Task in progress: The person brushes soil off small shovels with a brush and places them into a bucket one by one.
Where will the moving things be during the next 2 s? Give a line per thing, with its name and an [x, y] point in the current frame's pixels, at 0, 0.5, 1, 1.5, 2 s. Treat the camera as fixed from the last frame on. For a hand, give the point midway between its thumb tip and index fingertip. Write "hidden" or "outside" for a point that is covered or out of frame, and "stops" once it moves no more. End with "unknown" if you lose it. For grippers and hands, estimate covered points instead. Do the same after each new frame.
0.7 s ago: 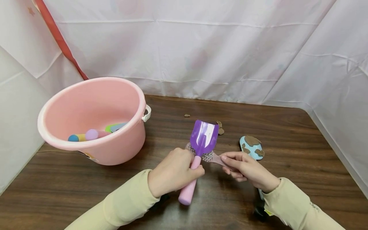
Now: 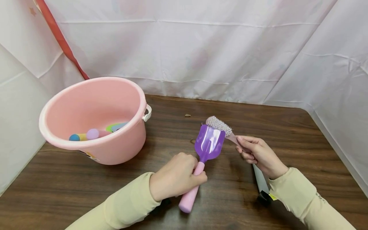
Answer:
purple toy shovel with pink handle: [202, 162] [201, 156] [200, 157] [201, 157] [194, 148]
pink cleaning brush: [229, 134] [218, 153] [220, 149] [228, 131] [237, 132]
left hand: [190, 177] [190, 171] [190, 172] [190, 172] [184, 165]
right hand: [232, 142] [222, 160] [222, 155] [231, 139] [239, 141]

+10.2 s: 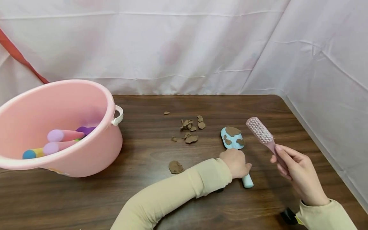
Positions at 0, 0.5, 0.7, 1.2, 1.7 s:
light blue toy shovel: [239, 157] [239, 156] [238, 156] [235, 157] [227, 154]
left hand: [240, 168] [239, 168] [238, 168] [235, 170] [226, 166]

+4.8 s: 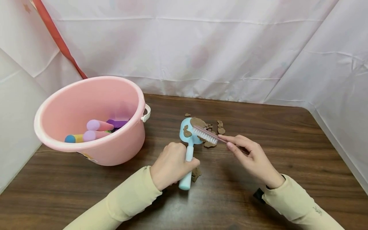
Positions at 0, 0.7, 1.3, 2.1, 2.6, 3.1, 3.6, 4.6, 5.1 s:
pink cleaning brush: [214, 137] [205, 142] [211, 132] [218, 127] [218, 133] [213, 145] [213, 139] [217, 133] [207, 144]
light blue toy shovel: [190, 149] [193, 154] [197, 158] [197, 160] [196, 159] [195, 157] [194, 157] [195, 157] [196, 159]
left hand: [183, 163] [186, 167] [189, 172] stops
right hand: [220, 142] [210, 146] [216, 139] [222, 132] [223, 139] [221, 149] [221, 143] [224, 141] [211, 151]

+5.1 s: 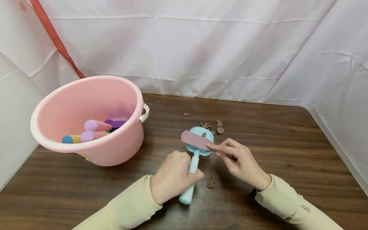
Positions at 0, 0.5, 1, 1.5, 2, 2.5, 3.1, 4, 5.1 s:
pink cleaning brush: [205, 144] [211, 132] [220, 126] [207, 146] [207, 144] [214, 127] [226, 125] [211, 153] [219, 147]
right hand: [209, 151] [215, 139] [223, 133] [214, 151] [213, 148] [218, 134] [226, 134] [213, 158] [218, 152]

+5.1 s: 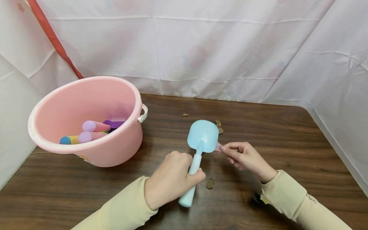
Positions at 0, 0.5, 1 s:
pink cleaning brush: [219, 147] [207, 157] [222, 142]
right hand: [217, 153] [211, 163] [218, 146]

